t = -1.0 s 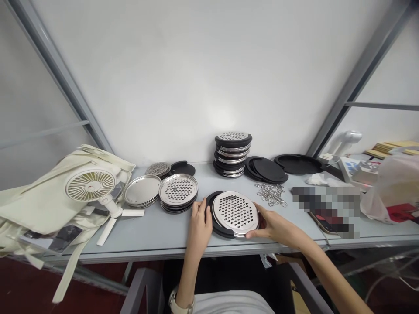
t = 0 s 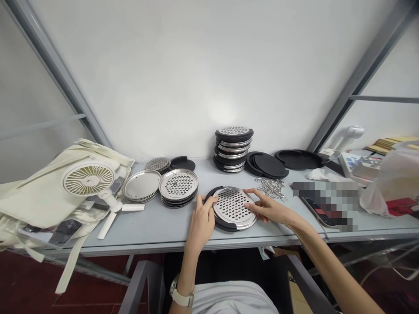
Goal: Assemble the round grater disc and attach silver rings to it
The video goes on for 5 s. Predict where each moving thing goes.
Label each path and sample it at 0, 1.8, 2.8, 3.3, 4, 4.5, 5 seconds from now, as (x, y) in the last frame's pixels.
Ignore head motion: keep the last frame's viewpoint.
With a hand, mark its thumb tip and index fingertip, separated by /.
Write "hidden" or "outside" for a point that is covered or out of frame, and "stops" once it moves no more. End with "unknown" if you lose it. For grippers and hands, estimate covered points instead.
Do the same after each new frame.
round black and silver grater disc: (230, 208) (235, 196) (231, 204) stops
small silver ring clip: hidden hidden hidden (283, 195) (291, 187) (287, 182) (275, 187)
left hand: (210, 207)/(220, 199) (220, 196)/(221, 203) (211, 200)/(211, 194) (215, 202)/(213, 196) stops
right hand: (246, 204)/(242, 193) (257, 195)/(253, 205) (262, 191)/(266, 207) (285, 197)/(286, 199) (298, 182)/(303, 185) (293, 184)/(289, 178) (279, 189)/(275, 184)

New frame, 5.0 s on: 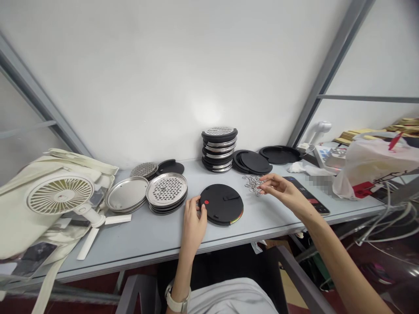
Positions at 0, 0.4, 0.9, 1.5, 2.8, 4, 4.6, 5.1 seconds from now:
small silver ring clip: (260, 183) (238, 191) (241, 188) (239, 193) (238, 195) (238, 193) stops
left hand: (203, 205)/(203, 198) (221, 199)/(224, 194) (240, 199)/(236, 191) (238, 199)/(240, 195) (239, 199)/(241, 192) (238, 199)/(242, 191) (237, 196)/(240, 190) (236, 196)/(240, 191)
right hand: (263, 185)/(260, 181) (242, 191)/(239, 191) (246, 192)/(242, 185) (244, 199)/(239, 192) (243, 198)/(243, 199) (242, 196)/(245, 204) (241, 195)/(240, 201) (241, 196)/(241, 202)

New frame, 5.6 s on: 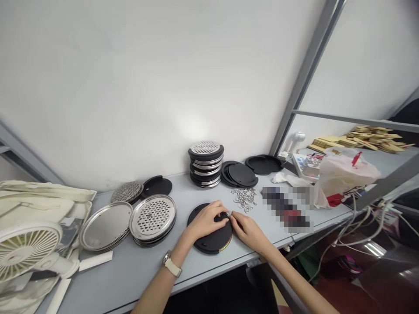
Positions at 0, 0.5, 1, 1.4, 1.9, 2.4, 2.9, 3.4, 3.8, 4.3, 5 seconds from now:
right hand: (232, 217)/(232, 225) (233, 220)/(236, 229) (232, 220)/(234, 229) (232, 220)/(235, 229) (233, 221)/(236, 231) (232, 223)/(235, 232) (233, 223)/(236, 232) (233, 224)/(236, 231) (234, 221)/(236, 230) (232, 222)/(233, 229) (232, 223)/(237, 232)

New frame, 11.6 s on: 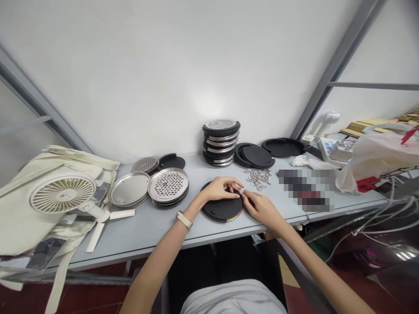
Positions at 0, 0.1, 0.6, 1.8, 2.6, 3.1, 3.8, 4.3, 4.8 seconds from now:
left hand: (241, 197)/(244, 188) (241, 197)/(244, 188) (241, 198)/(245, 189) (239, 197)/(243, 188) (240, 198)/(244, 189) (240, 197)/(244, 188) (240, 198)/(244, 186) (239, 198)/(244, 182) (239, 197)/(242, 175)

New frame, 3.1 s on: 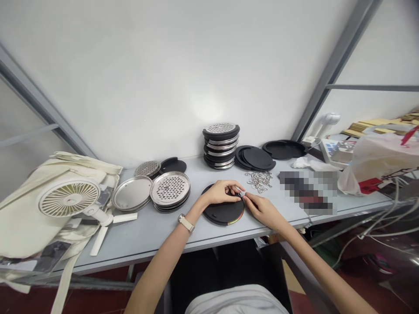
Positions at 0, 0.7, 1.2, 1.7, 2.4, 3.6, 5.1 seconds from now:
left hand: (241, 200)/(244, 191) (241, 201)/(244, 189) (240, 201)/(244, 184) (240, 200)/(242, 178) (240, 200)/(243, 181) (240, 200)/(244, 190) (241, 200)/(245, 191)

